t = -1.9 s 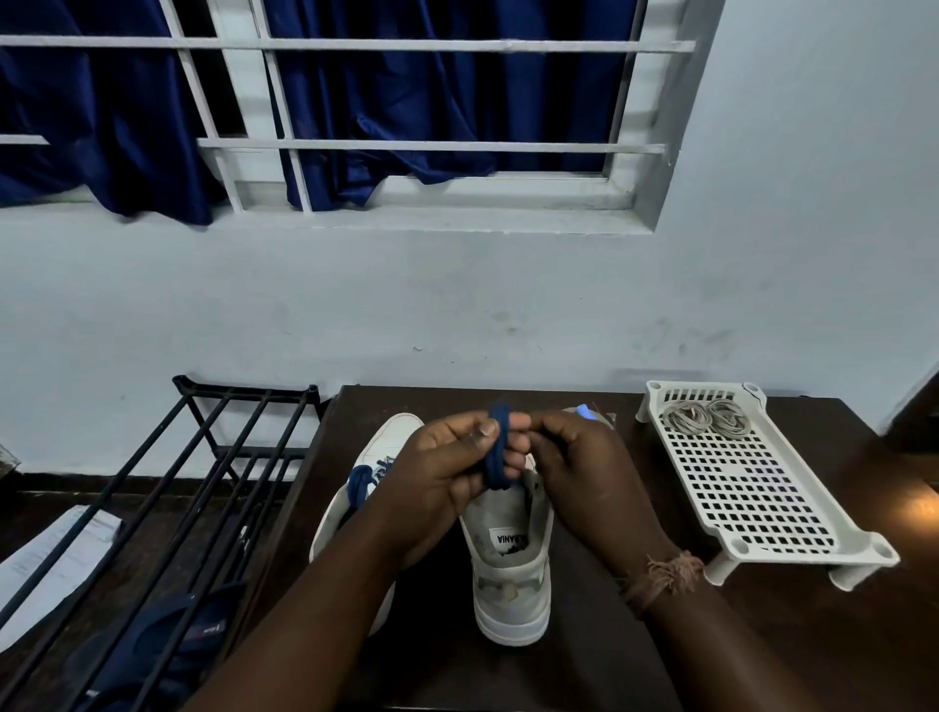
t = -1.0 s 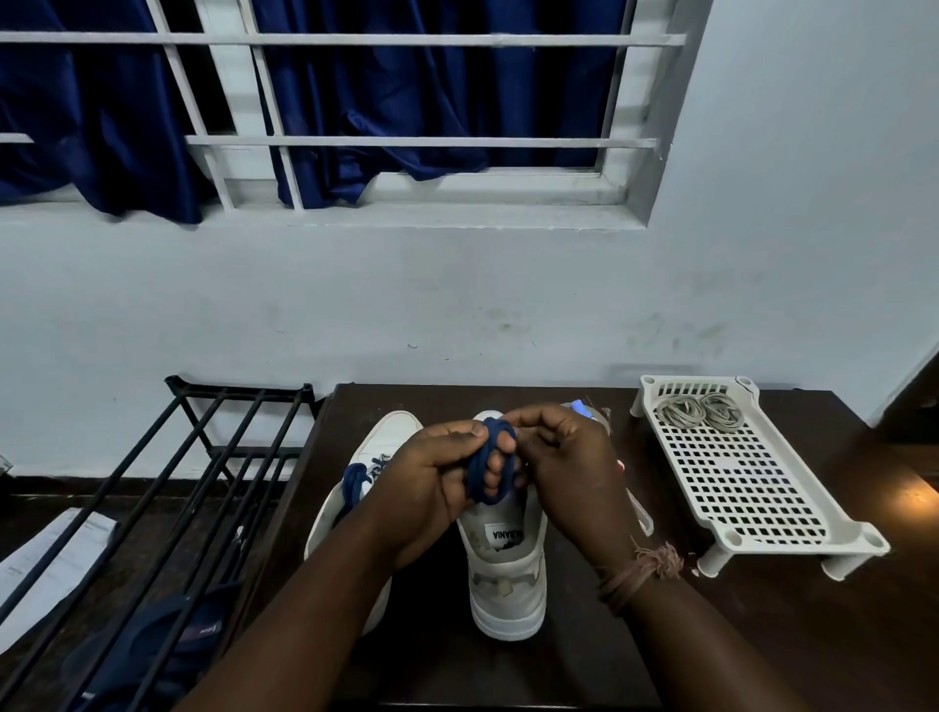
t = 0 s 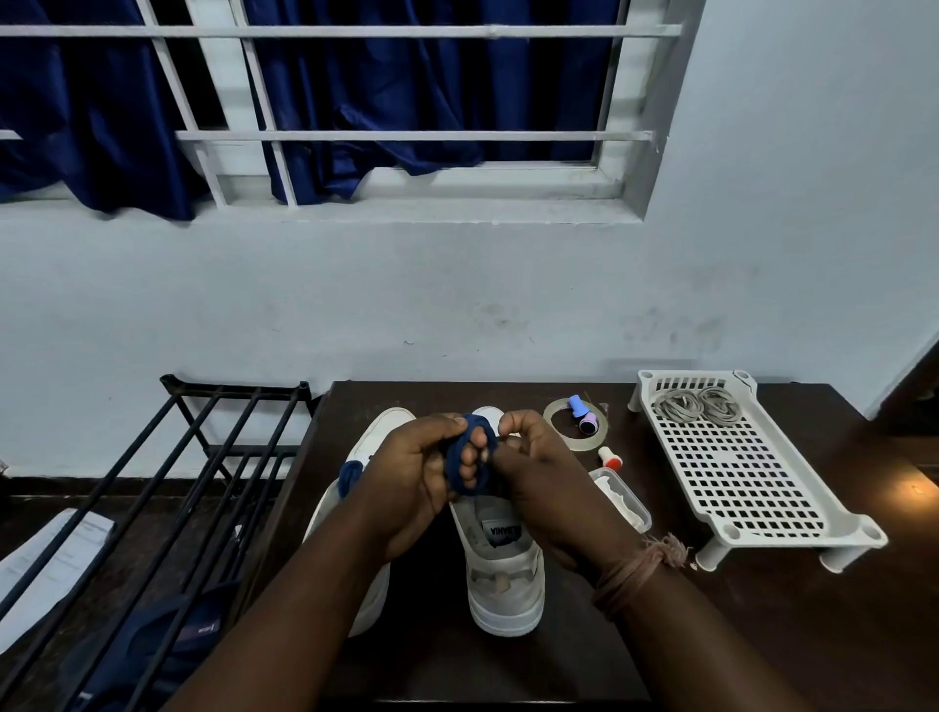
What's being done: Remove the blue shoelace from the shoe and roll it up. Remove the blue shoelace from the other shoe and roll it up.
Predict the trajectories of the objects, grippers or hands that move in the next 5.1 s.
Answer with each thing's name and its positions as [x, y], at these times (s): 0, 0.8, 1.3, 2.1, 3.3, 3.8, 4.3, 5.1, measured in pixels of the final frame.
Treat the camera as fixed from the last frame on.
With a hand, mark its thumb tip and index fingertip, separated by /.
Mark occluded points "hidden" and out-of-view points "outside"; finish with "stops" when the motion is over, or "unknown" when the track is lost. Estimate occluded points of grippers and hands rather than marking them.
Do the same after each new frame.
blue shoelace: [469, 455] [456, 446] [476, 457] [484, 459] [684, 460] [744, 503] [742, 508] [739, 510]
left hand: [468, 424]/[483, 440] [451, 416]/[463, 425] [474, 423]/[490, 447] [497, 430]/[506, 441] [665, 458]/[667, 453] [721, 495]/[708, 488] [718, 486]/[701, 478] [568, 453]/[575, 449]
right hand: [484, 458]/[489, 435] [476, 448]/[468, 431] [524, 408]/[513, 417] [507, 448]/[514, 424] [710, 456]/[709, 459] [759, 481]/[772, 493] [750, 490]/[767, 487] [572, 458]/[599, 428]

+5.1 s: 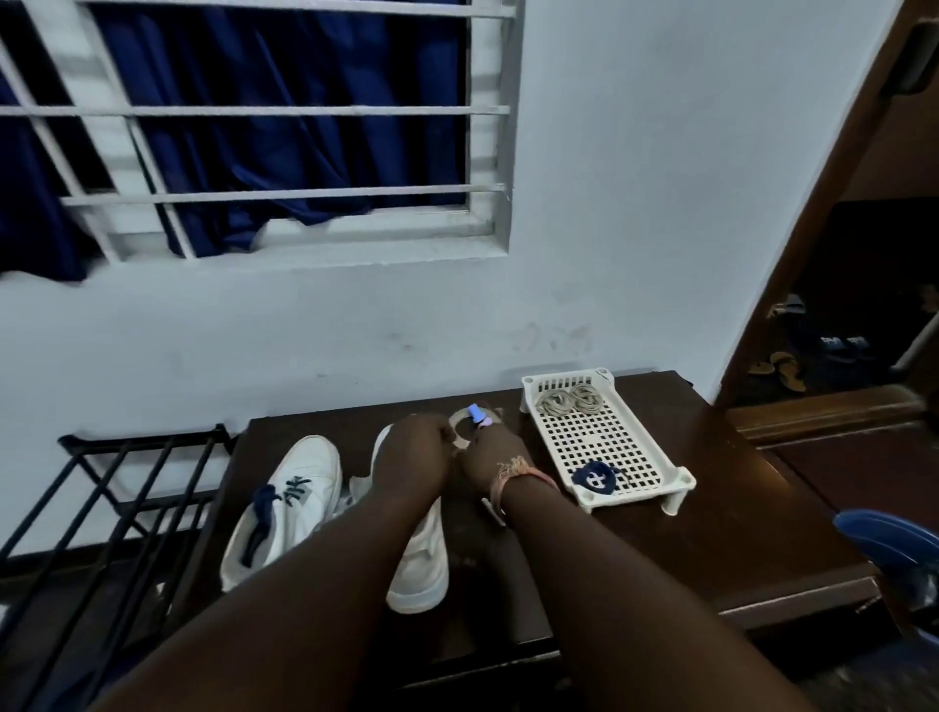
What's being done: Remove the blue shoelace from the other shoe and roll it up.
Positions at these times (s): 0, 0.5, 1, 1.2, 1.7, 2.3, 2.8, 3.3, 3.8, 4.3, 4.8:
white sneaker without lace: [418, 551] [390, 523] [342, 529] [315, 522] [257, 561] [268, 524] [258, 500] [260, 482] [241, 492] stops
white sneaker with blue lace: [283, 511] [288, 536] [276, 551] [231, 528] [232, 401] [399, 518] [393, 523] stops
second blue shoelace: [282, 495] [282, 495] [282, 495] [219, 478] [223, 356] [405, 481] [402, 483] [404, 485] [401, 479] [399, 467] [396, 464]
left hand: [446, 451]/[453, 447] [289, 489]/[267, 498] [242, 561]/[232, 565] [203, 469]/[180, 512] [203, 355]/[186, 391] [390, 511]/[390, 522] [298, 539]/[284, 487] [309, 519]/[285, 479] [386, 508]/[390, 486] [406, 500]/[405, 448] [403, 467]/[395, 432]
right hand: [448, 454]/[475, 427] [393, 488]/[408, 487] [368, 503]/[373, 493] [343, 502]/[345, 497] [316, 437]/[315, 456] [405, 506]/[401, 521] [402, 510]/[398, 522] [408, 515]/[406, 472] [404, 491]/[413, 494] [426, 445]/[420, 456] [425, 430]/[416, 433]

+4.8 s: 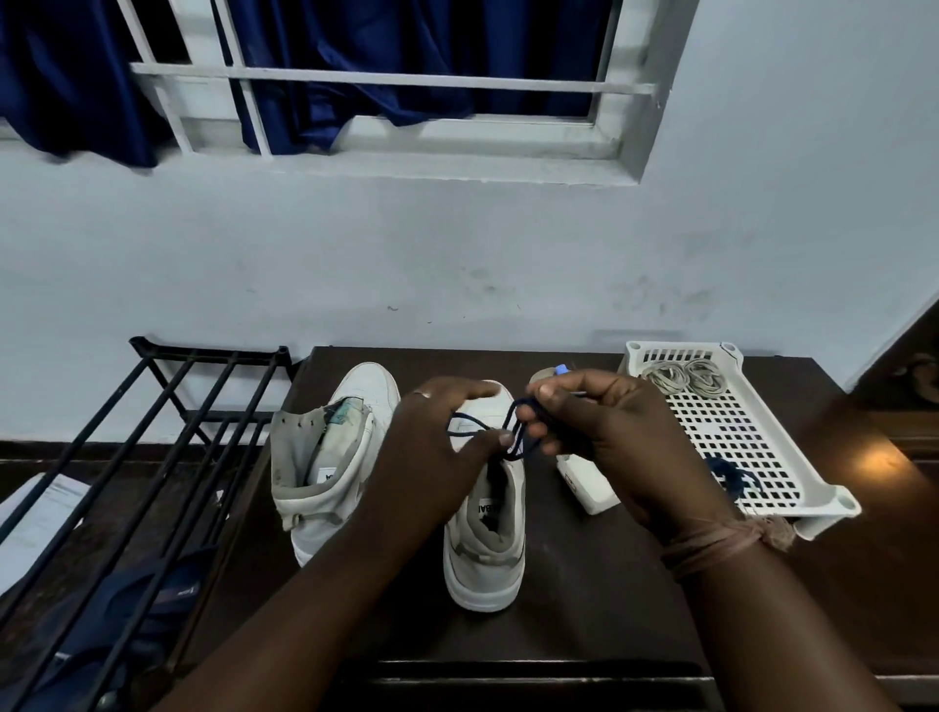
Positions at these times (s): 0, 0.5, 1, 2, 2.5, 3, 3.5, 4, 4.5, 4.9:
second blue shoelace: [502, 432] [497, 448] [496, 445] [480, 435] [489, 444] [488, 451] [481, 455] [471, 444] [485, 429] [485, 443]
left hand: [504, 433]/[499, 389] [486, 442]/[520, 402] [477, 406]/[494, 417] [438, 351]/[434, 384] [500, 467]/[471, 454] [477, 457]/[493, 452] [477, 403]/[508, 439] [467, 388]/[502, 421] [445, 362]/[456, 417] [423, 356]/[417, 374]
right hand: [544, 395]/[531, 395] [533, 379]/[522, 364] [522, 398]/[514, 380] [499, 485]/[498, 469] [504, 468]/[500, 468] [508, 463]/[494, 453] [496, 440]/[483, 466] [484, 410]/[497, 461] [565, 347]/[558, 383] [632, 321]/[632, 366]

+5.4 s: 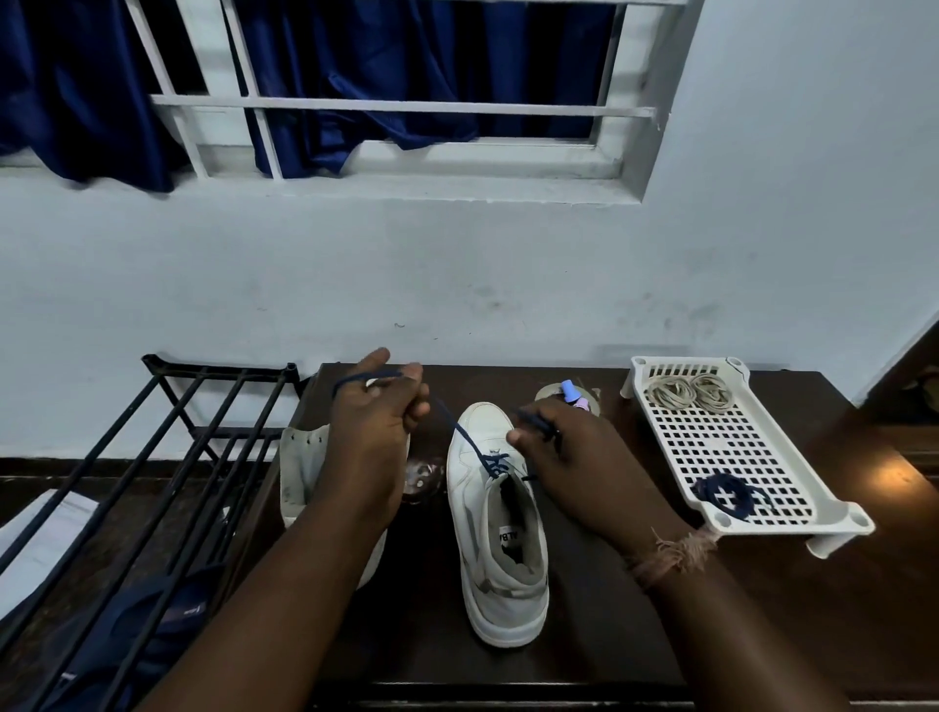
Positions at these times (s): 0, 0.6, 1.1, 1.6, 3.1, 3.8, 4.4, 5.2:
second blue shoelace: [490, 460] [502, 468] [514, 475] [518, 467] [499, 468] stops
left hand: [417, 378]/[396, 354] [488, 483]/[483, 455] [509, 488]/[504, 483] [515, 489]/[509, 485] [464, 413]/[474, 428] [475, 469]/[467, 484] stops
right hand: [515, 433]/[514, 429] [520, 486]/[537, 483] [524, 495]/[538, 481] [520, 485]/[535, 480] [516, 479]/[530, 481] [515, 470]/[513, 478] [539, 443]/[542, 463] [496, 475]/[493, 463]

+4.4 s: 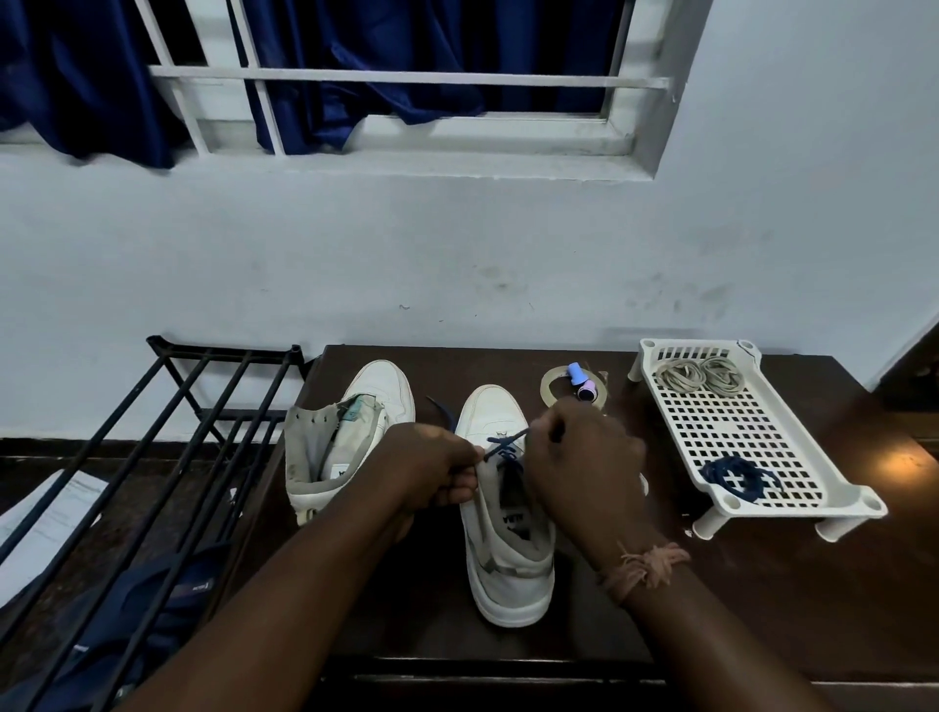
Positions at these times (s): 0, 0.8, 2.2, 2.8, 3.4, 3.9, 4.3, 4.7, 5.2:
left hand: [481, 455]/[479, 462] [483, 450]/[479, 461] [490, 462]/[476, 460] [509, 459]/[504, 462] [513, 462]/[504, 457] [500, 421]/[491, 417] [441, 377]/[456, 384] [463, 400]/[449, 381] [464, 439]/[463, 465]
right hand: [547, 422]/[549, 442] [502, 454]/[499, 443] [542, 467]/[540, 464] [536, 460]/[536, 459] [528, 456]/[531, 448] [540, 454]/[534, 446] [539, 454]/[528, 444] [507, 451]/[508, 455] [507, 452]/[500, 434]

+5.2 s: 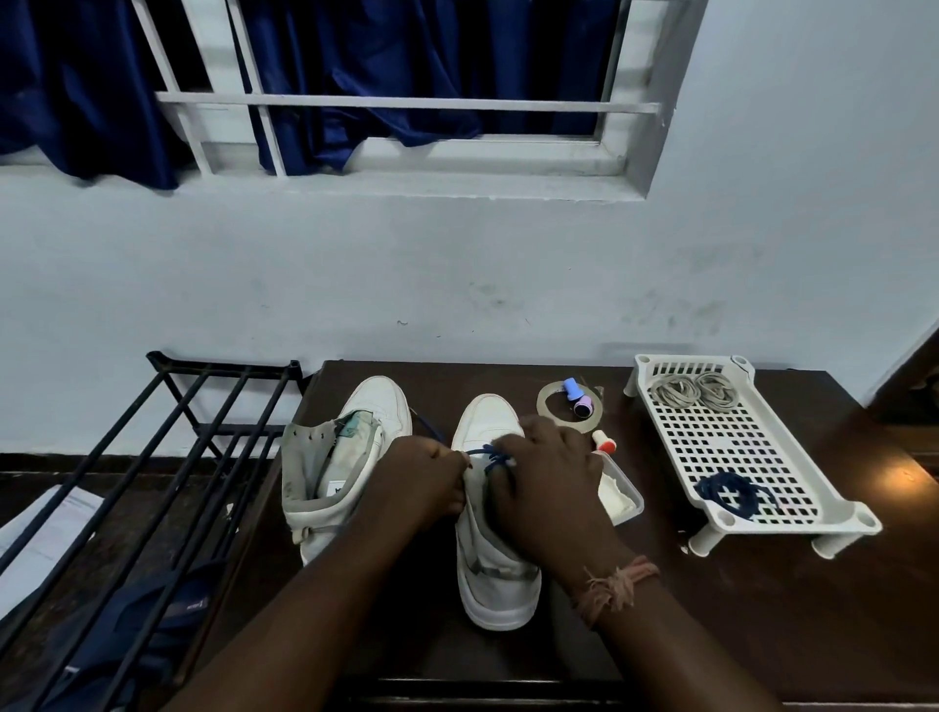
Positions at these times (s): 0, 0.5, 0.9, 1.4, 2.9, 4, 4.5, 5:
second blue shoelace: [491, 454] [493, 453] [500, 455] [499, 456] [502, 460] [519, 464] [506, 455] [512, 460]
left hand: [461, 456]/[459, 483] [464, 455]/[463, 475] [466, 454]/[465, 473] [467, 453]/[466, 474] [453, 481]/[484, 463] [504, 459]/[490, 469] [479, 425]/[477, 424] [498, 475]/[478, 474]
right hand: [502, 469]/[495, 451] [501, 476]/[498, 464] [528, 451]/[529, 407] [543, 432]/[542, 404] [541, 483]/[536, 489] [535, 473]/[534, 482] [536, 474]/[532, 479] [528, 472]/[531, 477]

